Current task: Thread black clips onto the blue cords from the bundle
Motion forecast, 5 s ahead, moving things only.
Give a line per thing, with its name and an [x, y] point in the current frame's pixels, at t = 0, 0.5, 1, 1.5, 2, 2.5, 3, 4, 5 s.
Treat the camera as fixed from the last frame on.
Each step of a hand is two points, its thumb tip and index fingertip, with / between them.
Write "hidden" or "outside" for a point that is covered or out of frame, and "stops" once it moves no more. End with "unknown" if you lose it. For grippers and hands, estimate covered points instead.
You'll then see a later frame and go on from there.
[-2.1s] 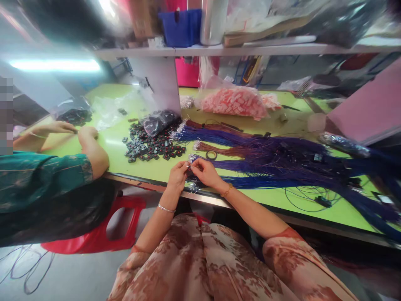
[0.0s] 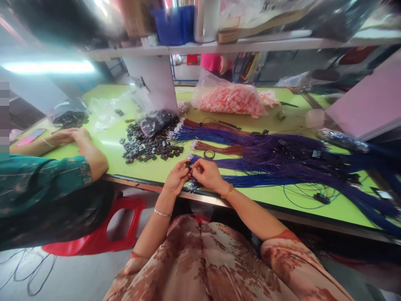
small black clip: [189, 166] [188, 168] [186, 167] [187, 170] [192, 169] [196, 168] [196, 170] stops
left hand: [190, 169]/[189, 161] [191, 172]/[188, 165] [188, 172]/[187, 163] [187, 167]/[187, 164] [191, 167]/[190, 165] [194, 167]/[193, 163] [194, 168]/[194, 164] [202, 168]/[197, 167] [199, 168]/[196, 167]
right hand: [194, 170]/[194, 171] [192, 173]/[192, 174] [214, 160]/[214, 162] [213, 159]/[212, 159] [198, 163]/[199, 165] [200, 169]/[204, 173] [201, 170]/[205, 173] [203, 171]/[204, 173] [227, 154]/[227, 153]

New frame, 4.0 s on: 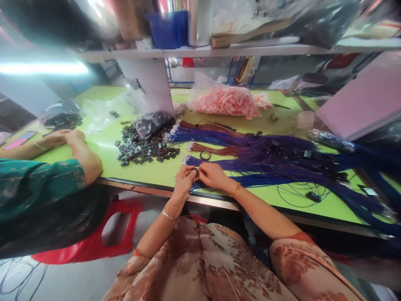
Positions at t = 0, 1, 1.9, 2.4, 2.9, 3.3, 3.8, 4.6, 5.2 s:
blue cord with metal tip: [252, 181] [249, 180] [248, 181] [249, 181] [249, 181] [253, 179] [253, 179] [254, 181] [297, 165]
purple cord with metal tip: [256, 170] [253, 170] [253, 170] [253, 170] [253, 170] [255, 169] [256, 170] [256, 172] [297, 163]
brown cord with metal tip: hidden [248, 153] [249, 153] [249, 153] [248, 152] [255, 157] [256, 160] [256, 163] [295, 162]
left hand: [198, 170]/[194, 168] [195, 169]/[193, 168] [196, 170]/[193, 169] [197, 170]/[193, 168] [197, 169]/[194, 167] [196, 168]/[195, 165] [196, 169]/[196, 166] [199, 169]/[197, 167] [166, 164]/[166, 158]
right hand: [199, 173]/[201, 175] [223, 155]/[223, 154] [221, 152]/[220, 152] [198, 147]/[198, 150] [194, 145]/[194, 146] [202, 163]/[202, 164] [203, 169]/[203, 170] [202, 173]/[202, 175] [288, 163]/[292, 166]

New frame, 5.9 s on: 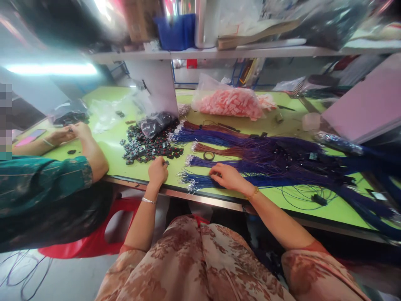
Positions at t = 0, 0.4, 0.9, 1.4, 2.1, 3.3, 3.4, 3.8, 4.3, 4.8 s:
small black clip: hidden [167, 165] [174, 169] [185, 172] [188, 173] [189, 174] [189, 173] [191, 172] [196, 171] [197, 171]
left hand: [166, 165]/[166, 163] [170, 167]/[169, 161] [174, 168]/[171, 165] [184, 172]/[185, 167] [190, 174]/[187, 171] [190, 172]/[187, 171] [191, 172]/[188, 170] [192, 170]/[189, 169] [195, 170]/[193, 168] [197, 170]/[194, 168]
right hand: [213, 176]/[211, 176] [211, 175]/[212, 177] [192, 174]/[191, 176] [191, 174]/[196, 178] [193, 177]/[196, 180] [218, 162]/[217, 162] [214, 161]/[215, 163] [199, 162]/[199, 163] [202, 172]/[205, 173] [202, 173]/[206, 176]

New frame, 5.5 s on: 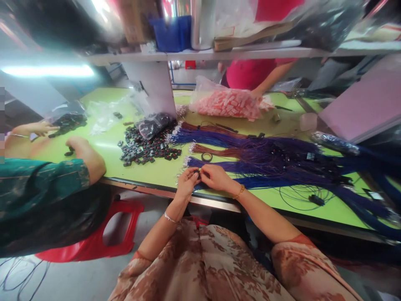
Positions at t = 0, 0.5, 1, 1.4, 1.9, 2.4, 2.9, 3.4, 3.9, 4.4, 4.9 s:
blue cord with metal tip: [253, 181] [254, 182] [253, 183] [253, 182] [254, 182] [254, 182] [254, 182] [267, 151] [292, 167] hidden hidden
purple cord with metal tip: [257, 171] [257, 171] [256, 172] [255, 171] [257, 171] [257, 171] [257, 172] [267, 149] [292, 165] hidden hidden
brown cord with metal tip: hidden [252, 155] [253, 154] [253, 156] [256, 161] [257, 163] [257, 165] [267, 148] [291, 164] hidden hidden
left hand: [201, 173]/[198, 169] [199, 172]/[197, 169] [199, 172]/[198, 170] [198, 172]/[197, 170] [196, 173]/[195, 170] [197, 174]/[197, 171] [197, 175]/[198, 171] [195, 173]/[195, 169] [183, 170]/[182, 163] [156, 162]/[157, 162] [161, 168]/[163, 161]
right hand: [202, 174]/[203, 177] [224, 158]/[225, 157] [202, 149]/[202, 152] [199, 159]/[198, 161] [203, 173]/[203, 173] [202, 175]/[202, 176] [203, 177]/[203, 178] [267, 146]/[264, 145] [288, 165]/[294, 169] [204, 177]/[204, 178] [202, 175]/[201, 177]

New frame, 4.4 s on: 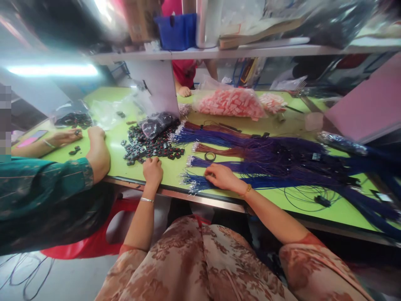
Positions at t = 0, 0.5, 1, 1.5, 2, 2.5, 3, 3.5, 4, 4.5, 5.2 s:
small black clip: hidden [164, 166] [184, 173] [189, 174] [189, 174] [191, 177] [192, 174] [194, 173] [196, 171] stops
left hand: [159, 162]/[160, 161] [165, 167]/[167, 160] [186, 174]/[186, 167] [190, 174]/[189, 168] [192, 177]/[189, 171] [196, 180]/[190, 175] [195, 176]/[191, 173] [197, 174]/[193, 171] [197, 171]/[194, 167] [198, 172]/[195, 167] [201, 174]/[196, 170]
right hand: [208, 177]/[207, 178] [205, 175]/[204, 176] [196, 177]/[198, 179] [196, 176]/[199, 180] [197, 176]/[199, 181] [196, 181]/[198, 184] [218, 162]/[217, 163] [211, 162]/[212, 165] [203, 168]/[204, 172] [202, 173]/[207, 177] [203, 174]/[205, 177]

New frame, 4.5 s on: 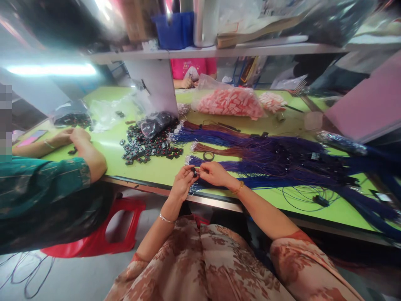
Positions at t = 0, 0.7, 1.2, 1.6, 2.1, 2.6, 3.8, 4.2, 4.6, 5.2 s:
small black clip: [194, 171] [195, 171] [198, 171] [198, 171] [199, 172] [198, 173] [202, 170] [201, 171] [203, 170] hidden
blue cord with metal tip: [253, 181] [254, 182] [256, 182] [254, 182] [255, 183] [254, 183] [258, 181] [257, 181] [258, 182] [294, 166]
purple cord with metal tip: [257, 169] [258, 170] [259, 171] [258, 171] [258, 172] [258, 172] [261, 170] [260, 171] [260, 171] [295, 163]
brown cord with metal tip: hidden hidden hidden [253, 154] [254, 154] [256, 157] [261, 160] [260, 161] [260, 164] [293, 160]
left hand: [195, 171]/[193, 167] [198, 174]/[194, 169] [200, 171]/[196, 167] [200, 171]/[196, 168] [200, 172]/[197, 168] [200, 172]/[196, 168] [203, 171]/[199, 166] [204, 171]/[199, 168] [203, 171]/[199, 166] [197, 170]/[195, 163]
right hand: [199, 173]/[205, 177] [200, 173]/[202, 177] [213, 151]/[211, 153] [219, 151]/[219, 152] [219, 148]/[219, 148] [202, 158]/[202, 160] [206, 170]/[208, 172] [206, 171]/[206, 172] [214, 168]/[211, 163] [291, 161]/[305, 153]

